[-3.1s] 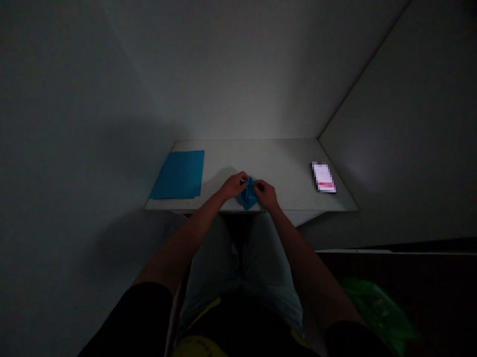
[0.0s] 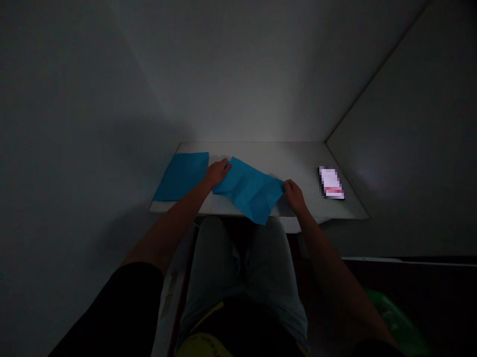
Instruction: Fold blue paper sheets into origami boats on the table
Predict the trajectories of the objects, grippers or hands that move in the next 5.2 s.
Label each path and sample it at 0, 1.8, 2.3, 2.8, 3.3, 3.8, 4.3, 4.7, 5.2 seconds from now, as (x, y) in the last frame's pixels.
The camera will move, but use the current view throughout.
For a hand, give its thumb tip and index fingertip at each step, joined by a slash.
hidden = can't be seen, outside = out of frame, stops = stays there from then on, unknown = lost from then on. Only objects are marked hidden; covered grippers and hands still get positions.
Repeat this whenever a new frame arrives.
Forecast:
blue paper sheet: (250, 189) (250, 186) (243, 185) (194, 177) (193, 178) (193, 179) (209, 182) (226, 186) (256, 194)
left hand: (231, 166)/(229, 167) (244, 184)/(233, 178) (227, 175)/(229, 176) (179, 170)/(174, 165) (195, 175)/(190, 170) (193, 179)/(174, 171) unknown
right hand: (283, 183)/(284, 189) (260, 191)/(269, 178) (260, 190)/(270, 177) (263, 191)/(270, 178) (263, 190)/(270, 179) (262, 190)/(268, 179) (261, 189)/(267, 180) (263, 186)/(267, 179) (275, 192)/(276, 185)

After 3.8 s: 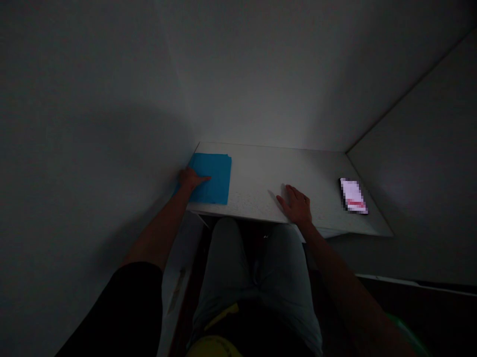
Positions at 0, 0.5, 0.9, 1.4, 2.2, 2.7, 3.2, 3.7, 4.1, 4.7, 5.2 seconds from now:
blue paper sheet: (209, 178) (227, 184) (246, 190) (275, 201) (275, 201) (276, 199) (269, 196) (267, 198) (264, 197) (263, 196) (271, 198)
right hand: (280, 196)/(286, 186) (279, 195)/(285, 187) (282, 192)/(285, 185) (296, 201)/(295, 193) (286, 190)/(284, 182) (291, 196)/(292, 186) (283, 197)/(290, 186) (283, 200)/(281, 191) (279, 204)/(275, 199) stops

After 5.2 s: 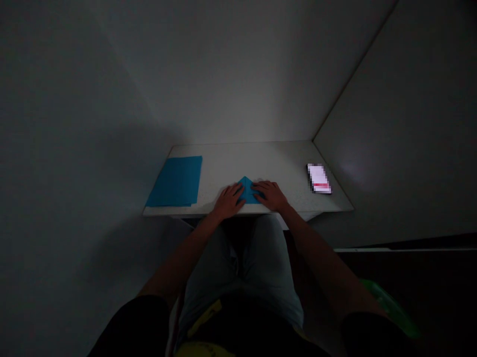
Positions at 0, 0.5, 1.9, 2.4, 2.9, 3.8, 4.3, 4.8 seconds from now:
blue paper sheet: (247, 191) (245, 195) (245, 194) (247, 203) (244, 196) (245, 208) stops
left hand: (243, 200)/(245, 188) (241, 207)/(242, 200) (239, 205)/(243, 197) (231, 210)/(233, 208) (228, 190)/(224, 182) (228, 209)/(230, 207) (228, 209)/(227, 197) (229, 203)/(229, 200)
right hand: (254, 195)/(249, 188) (252, 210)/(249, 196) (251, 208)/(247, 198) (268, 210)/(263, 206) (261, 190)/(261, 180) (261, 207)/(259, 205) (262, 205)/(259, 194) (264, 202)/(263, 201)

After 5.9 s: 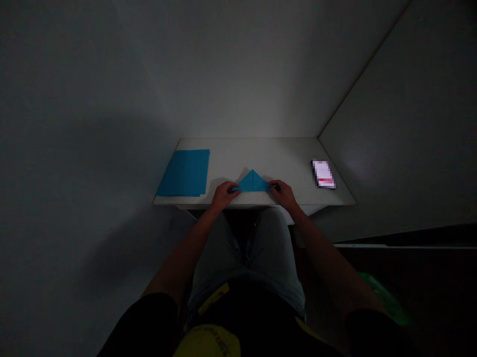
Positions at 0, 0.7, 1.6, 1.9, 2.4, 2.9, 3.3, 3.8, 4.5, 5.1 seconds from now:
blue paper sheet: (253, 182) (252, 184) (252, 185) (252, 184) (258, 184) (262, 181) (256, 186) (251, 191) (254, 196) (254, 184)
left hand: (239, 191)/(237, 187) (238, 191)/(238, 187) (237, 188)/(238, 189) (236, 189)/(236, 188) (245, 189)/(250, 185) (249, 188)/(251, 184) (247, 183)/(248, 174) (240, 192)/(243, 189) (248, 198)/(253, 191) (244, 182)/(245, 178)
right hand: (268, 188)/(268, 185) (265, 190)/(268, 187) (266, 188)/(268, 187) (266, 187)/(268, 188) (262, 191)/(267, 185) (262, 185)/(272, 176) (264, 187)/(264, 177) (261, 196)/(257, 192) (261, 202)/(256, 192) (265, 182)/(263, 179)

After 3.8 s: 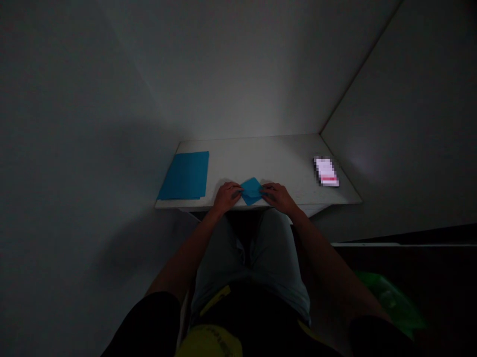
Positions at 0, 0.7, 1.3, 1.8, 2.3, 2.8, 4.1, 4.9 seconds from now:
blue paper sheet: (251, 191) (255, 197) (254, 185) (251, 183) (252, 185) (249, 184) (250, 177) (248, 181)
left hand: (240, 193)/(244, 190) (249, 199)/(253, 192) (244, 183)/(245, 178) (245, 186)/(243, 180) (252, 193)/(251, 179) (244, 187)/(246, 177) (240, 176)/(235, 179) (228, 174)/(232, 183)
right hand: (262, 197)/(258, 193) (262, 203)/(257, 192) (264, 183)/(264, 180) (262, 182)/(264, 181) (250, 187)/(252, 181) (255, 185)/(255, 177) (265, 176)/(268, 178) (267, 176)/(265, 183)

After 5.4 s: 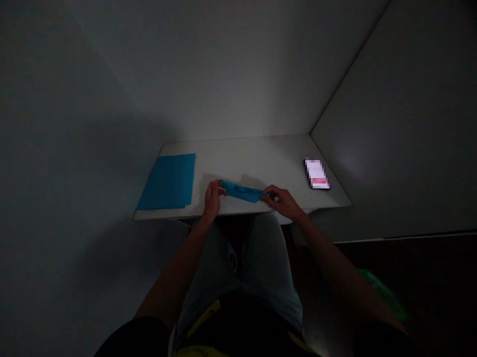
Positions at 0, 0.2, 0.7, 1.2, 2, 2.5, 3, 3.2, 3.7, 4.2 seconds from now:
blue paper sheet: (243, 192) (270, 163) (300, 145) stops
blue paper sheet: (169, 181) (169, 181) (169, 181) (171, 182) (215, 195) (240, 192) (240, 188) (238, 187) (240, 187) (246, 198)
left hand: (215, 181)/(222, 183) (212, 188)/(211, 185) (191, 205)/(185, 197) (183, 200)/(183, 198) (232, 212)/(232, 208) (227, 221)/(226, 202) (225, 200)/(220, 187) (235, 196)/(237, 185) (236, 196)/(228, 178) (226, 216)/(230, 201)
right hand: (261, 197)/(262, 194) (286, 172)/(286, 173) (306, 156)/(306, 154) (265, 190)/(268, 181) (243, 203)/(230, 198) (262, 201)/(260, 200) (260, 193)/(263, 176) (251, 196)/(243, 183) (251, 190)/(250, 178) (261, 214)/(255, 199)

